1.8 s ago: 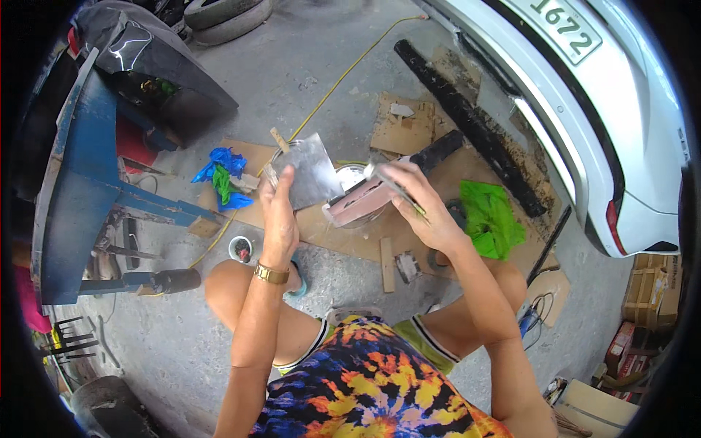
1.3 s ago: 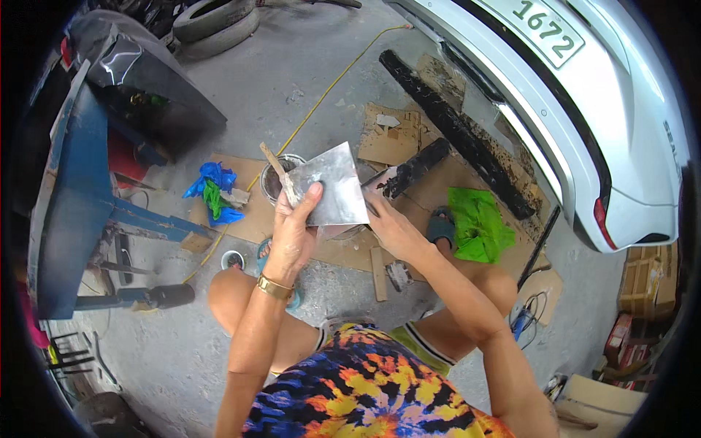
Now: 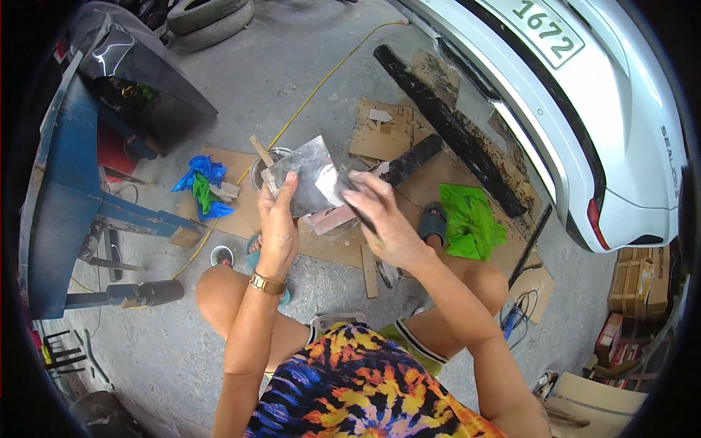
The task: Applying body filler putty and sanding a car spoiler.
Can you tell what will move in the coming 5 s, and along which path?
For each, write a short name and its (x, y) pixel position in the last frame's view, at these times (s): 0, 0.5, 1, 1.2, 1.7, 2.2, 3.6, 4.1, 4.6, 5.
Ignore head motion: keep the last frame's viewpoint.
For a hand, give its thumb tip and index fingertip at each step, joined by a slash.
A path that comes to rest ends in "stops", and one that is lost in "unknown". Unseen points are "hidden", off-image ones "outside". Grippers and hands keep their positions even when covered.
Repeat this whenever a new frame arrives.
wide steel putty scraper with crusted grip: (308, 177) (323, 193) (284, 174) (320, 179) (328, 188) (304, 180) (324, 180) (321, 193) (320, 176) (315, 181)
steel putty scraper with yellow-green grip: (354, 198) (370, 177) (356, 213) (364, 202) (368, 171) (381, 193) (364, 201) (354, 197) (361, 192) (387, 172)
left hand: (289, 174)/(291, 167) (311, 185)/(314, 182) (272, 169)/(276, 166) (298, 174)/(304, 168) (312, 181)/(317, 180) (284, 174)/(290, 168) (308, 172)/(311, 167) (313, 182)/(314, 181) (301, 172)/(306, 167) (299, 175)/(302, 171)
right hand: (366, 216)/(347, 191) (393, 200)/(362, 178) (378, 236)/(345, 220) (373, 221)/(355, 196) (392, 199)/(362, 176) (384, 219)/(363, 191) (381, 221)/(359, 193) (383, 220)/(347, 205) (366, 217)/(349, 195) (403, 206)/(374, 180)

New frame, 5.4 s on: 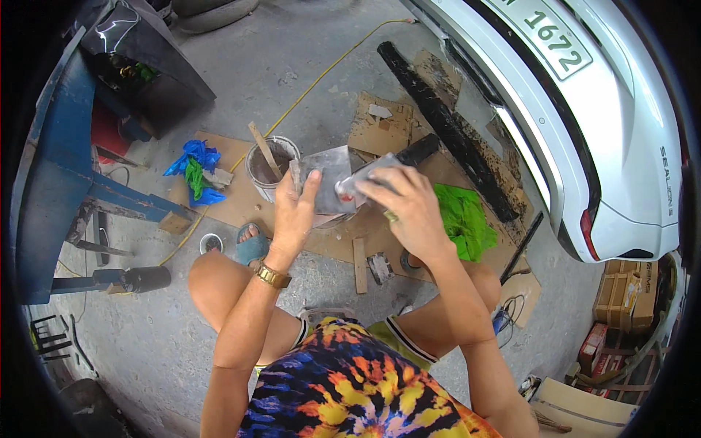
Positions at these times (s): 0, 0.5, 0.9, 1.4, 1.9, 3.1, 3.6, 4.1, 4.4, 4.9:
wide steel putty scraper with crusted grip: (326, 181) (323, 178) (314, 171) (323, 185) (318, 166) (311, 162) (323, 181) (312, 182) (325, 222) (324, 256)
steel putty scraper with yellow-green grip: (370, 181) (362, 185) (361, 197) (347, 194) (356, 198) (335, 241) (354, 188) (377, 200) (366, 238) (374, 271)
left hand: (317, 171)/(318, 165) (312, 168)/(314, 165) (297, 159)/(303, 154) (313, 173)/(313, 176) (297, 159)/(308, 156) (286, 155)/(294, 154) (314, 173)/(317, 174) (293, 171)/(299, 168) (308, 214)/(313, 202) (314, 251)/(316, 244)
right hand: (391, 210)/(358, 188) (385, 216)/(353, 194) (372, 220)/(349, 190) (375, 216)/(340, 199) (367, 212)/(355, 186) (349, 252)/(338, 223) (378, 211)/(344, 191) (381, 231)/(372, 199) (363, 255)/(352, 235) (391, 292)/(363, 273)

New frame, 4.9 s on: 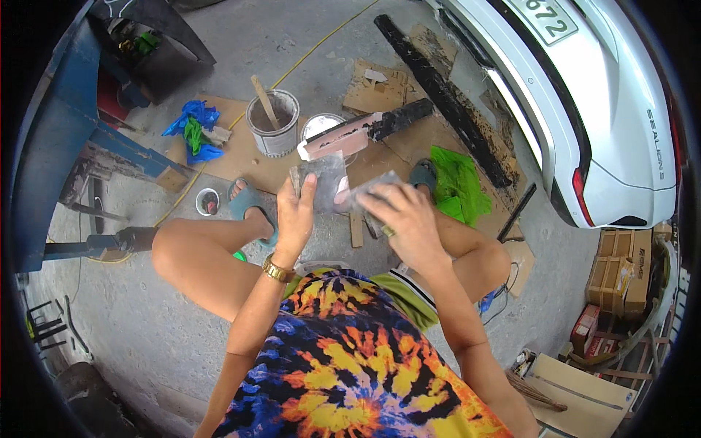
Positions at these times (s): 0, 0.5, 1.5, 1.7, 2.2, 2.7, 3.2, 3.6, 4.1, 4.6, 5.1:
wide steel putty scraper with crusted grip: (324, 183) (321, 198) (305, 191) (312, 189) (293, 186) (307, 201) (309, 197) (300, 204) (302, 202) (295, 194) (301, 186)
steel putty scraper with yellow-green grip: (373, 195) (353, 202) (354, 209) (355, 215) (353, 228) (340, 205) (351, 216) (348, 227) (350, 207) (335, 206) (342, 197)
left hand: (314, 176)/(316, 173) (308, 193)/(312, 191) (290, 185)/(295, 183) (292, 182)/(300, 178) (278, 186)/(282, 181) (296, 198)/(295, 197) (290, 191)/(291, 188) (286, 197)/(283, 193) (289, 195)/(288, 193) (282, 188)/(276, 178) (298, 181)/(294, 176)
right hand: (390, 220)/(364, 194) (374, 226)/(343, 204) (364, 234)/(347, 212) (365, 227)/(344, 205) (361, 245)/(337, 225) (359, 230)/(336, 208) (351, 234)/(342, 213) (355, 246)/(337, 229) (359, 229)/(345, 206) (344, 229)/(334, 203) (352, 219)/(334, 199)

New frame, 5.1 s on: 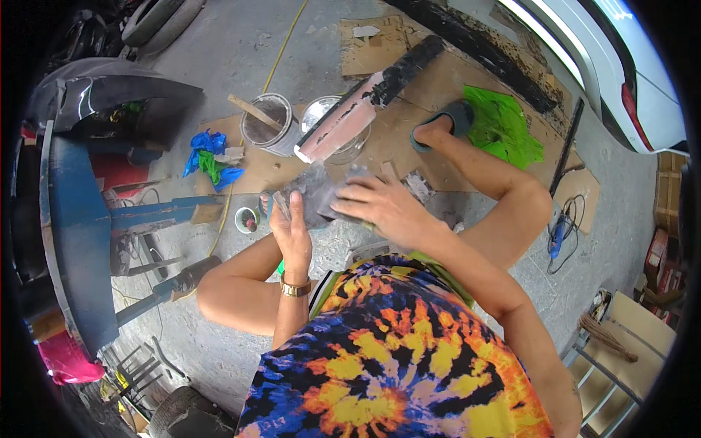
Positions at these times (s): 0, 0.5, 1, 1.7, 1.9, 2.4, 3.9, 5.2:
wide steel putty scraper with crusted grip: (307, 197) (318, 204) (308, 205) (324, 209) (327, 213) (325, 203) (255, 148) (272, 127)
steel putty scraper with yellow-green grip: (349, 197) (362, 212) (376, 227) (372, 207) (365, 204) (382, 198) (392, 180) (349, 150)
left hand: (299, 196)/(298, 188) (297, 207)/(297, 196) (291, 205)/(295, 198) (307, 211)/(306, 202) (312, 215)/(309, 205) (308, 205)/(306, 194) (238, 162)/(248, 148) (265, 134)/(282, 138)
right hand: (369, 216)/(340, 204) (373, 229)/(355, 208) (383, 239)/(358, 229) (395, 223)/(364, 210) (390, 224)/(358, 213) (397, 219)/(368, 200) (405, 178)/(389, 162) (355, 176)/(340, 154)

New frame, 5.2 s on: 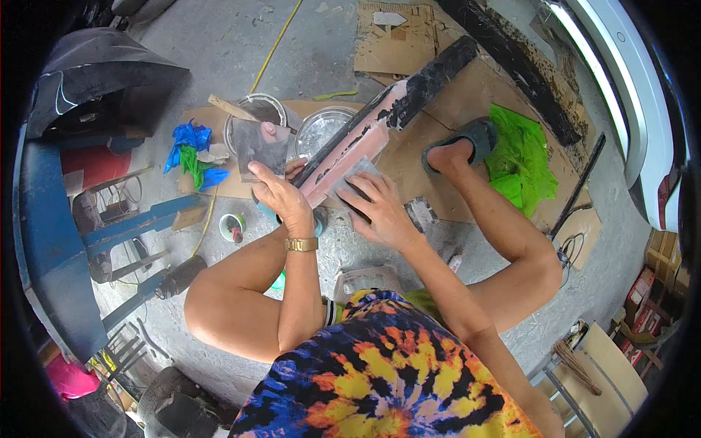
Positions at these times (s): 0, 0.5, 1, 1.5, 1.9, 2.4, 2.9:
steel putty scraper with yellow-green grip: (354, 184) (352, 177) (349, 174) (374, 202) (376, 179) (373, 183) (375, 198)
left hand: (250, 163)/(273, 160) (253, 156)/(265, 149) (253, 154)/(264, 150) (252, 153)/(264, 150) (254, 151)/(256, 145) stops
right hand: (357, 215)/(343, 191) (354, 204)/(340, 180) (355, 202)/(338, 178) (378, 228)/(365, 202) (376, 205)/(367, 179) (374, 210)/(363, 186) (378, 221)/(368, 196)

